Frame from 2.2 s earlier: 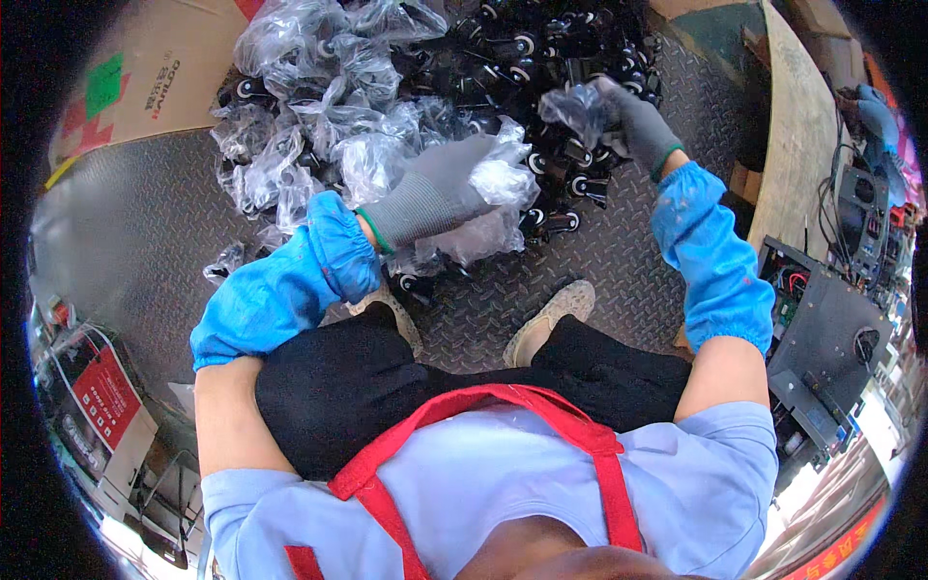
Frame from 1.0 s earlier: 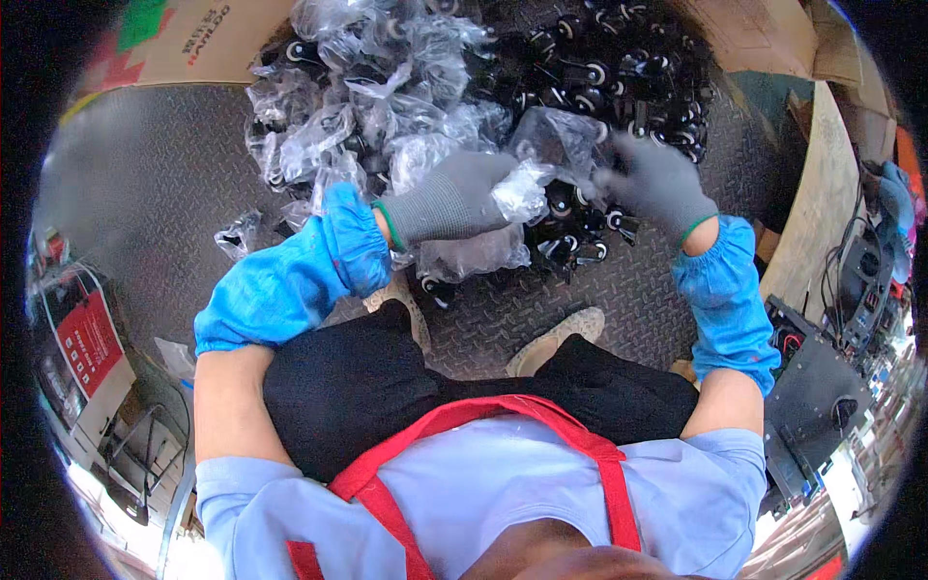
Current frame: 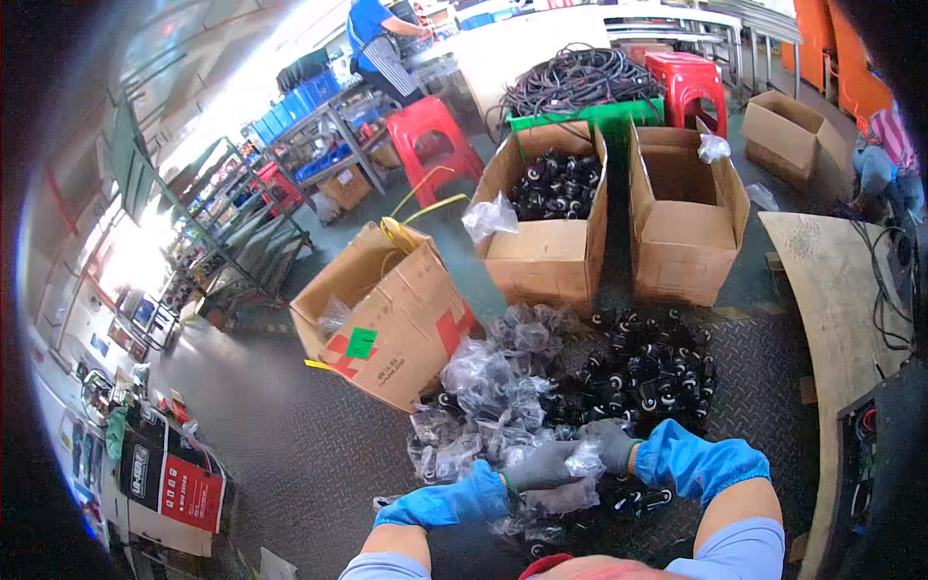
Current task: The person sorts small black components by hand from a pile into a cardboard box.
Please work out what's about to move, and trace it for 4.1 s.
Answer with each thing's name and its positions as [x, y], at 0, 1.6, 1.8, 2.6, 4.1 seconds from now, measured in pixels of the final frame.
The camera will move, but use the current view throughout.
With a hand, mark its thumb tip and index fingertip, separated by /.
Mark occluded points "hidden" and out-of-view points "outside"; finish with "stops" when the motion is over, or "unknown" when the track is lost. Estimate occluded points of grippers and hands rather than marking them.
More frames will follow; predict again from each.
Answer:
wad of clear plastic bags: [581, 464] [305, 244] [332, 293] [346, 284] [361, 271]
left hand: [588, 472]/[590, 456] [309, 235]/[289, 229] [344, 291]/[342, 286] [327, 309]/[330, 314] [493, 384]/[494, 378]
right hand: [582, 455]/[585, 446] [621, 410]/[618, 395] [614, 439]/[611, 426] [706, 313]/[709, 312] [598, 419]/[601, 417]

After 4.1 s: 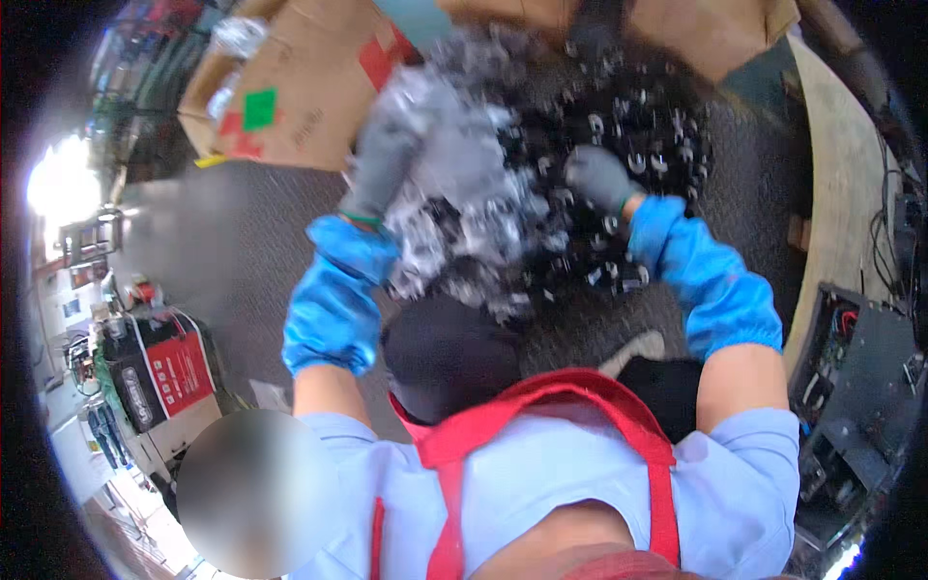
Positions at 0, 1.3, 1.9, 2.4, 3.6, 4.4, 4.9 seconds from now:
wad of clear plastic bags: [413, 101] [526, 135] [430, 158] [505, 165] [551, 138] [543, 173] [513, 164]
clear plastic caster bag: hidden hidden hidden hidden hidden [598, 98] [545, 227]
left hand: [429, 129]/[430, 121] [521, 140]/[518, 120] [536, 194]/[538, 176] [463, 164]/[465, 148] [524, 136]/[529, 132] [516, 134]/[514, 132] [401, 113]/[400, 108]
right hand: [566, 178]/[569, 175] [532, 153]/[523, 145] [485, 223]/[493, 219] [556, 181]/[555, 183] [610, 128]/[613, 133] [620, 104]/[628, 117] [536, 230]/[537, 189]

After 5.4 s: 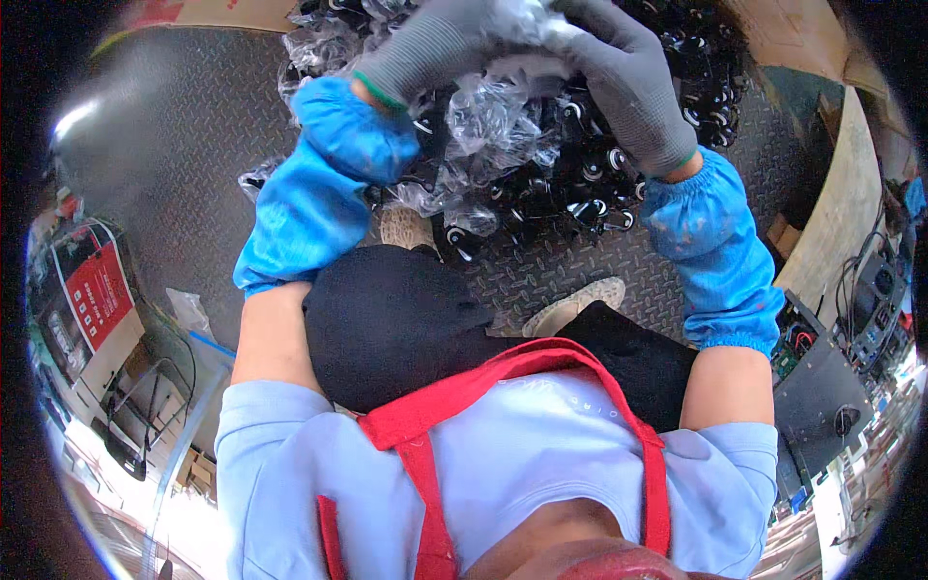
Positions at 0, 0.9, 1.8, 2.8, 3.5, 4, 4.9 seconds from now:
wad of clear plastic bags: [515, 20] [485, 22] outside [499, 7] [520, 3] [529, 15] [527, 35]
clear plastic caster bag: hidden hidden hidden hidden hidden [666, 78] [666, 106]
left hand: [561, 27]/[561, 13] outside [396, 20]/[412, 5] [509, 19]/[516, 12] [488, 10]/outside [557, 23]/[556, 4] [528, 45]/[516, 28]
right hand: [562, 24]/[549, 14] [524, 111]/[547, 79] [504, 128]/[499, 110] [561, 119]/[561, 116] [584, 99]/[593, 83] [704, 97]/[700, 95] [673, 106]/[679, 83]

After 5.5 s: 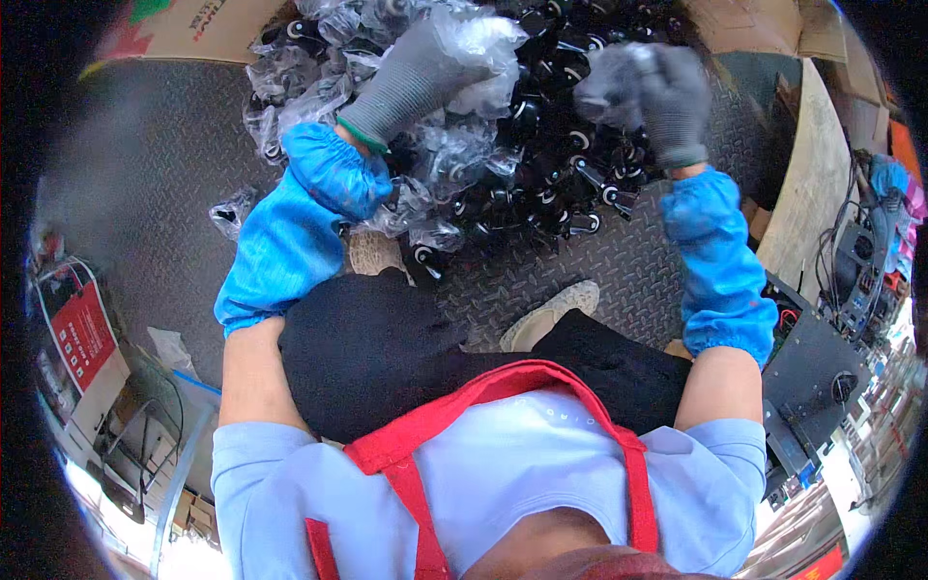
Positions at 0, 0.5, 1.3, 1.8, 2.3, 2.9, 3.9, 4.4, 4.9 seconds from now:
wad of clear plastic bags: [483, 55] [445, 45] [509, 44] [466, 55] [490, 53] [509, 50] [499, 62] [507, 40] [440, 49]
clear plastic caster bag: hidden [459, 154] [618, 32] hidden hidden hidden hidden hidden hidden
clear plastic caster bag: hidden hidden hidden [483, 131] [597, 113] [635, 56] [631, 89] [646, 64] hidden
left hand: [497, 70]/[494, 42] [471, 23]/outside [517, 56]/[547, 16] [476, 26]/outside [491, 41]/[503, 27] [523, 70]/[521, 47] [496, 84]/[494, 44] [524, 49]/[528, 26] [491, 12]/outside
right hand: [631, 60]/[639, 54] [486, 147]/[504, 122] [655, 54]/[651, 49] [496, 165]/[500, 154] [625, 83]/[624, 92] [676, 58]/[686, 49] [643, 66]/[650, 56] [668, 47]/[677, 46] [502, 150]/[488, 133]

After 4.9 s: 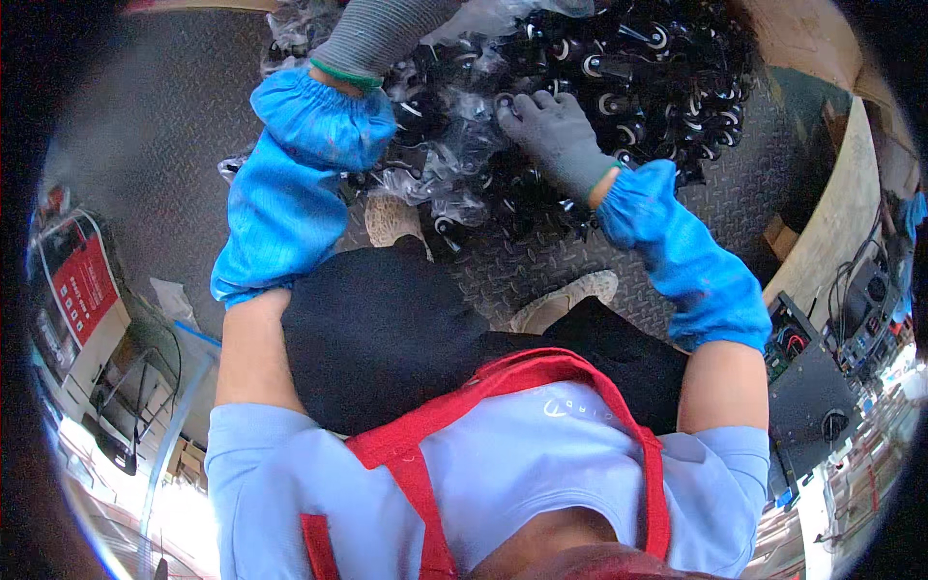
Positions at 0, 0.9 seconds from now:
wad of clear plastic bags: [500, 14] [465, 49]
right hand: [542, 127]/[531, 108] [524, 174]/[517, 160]

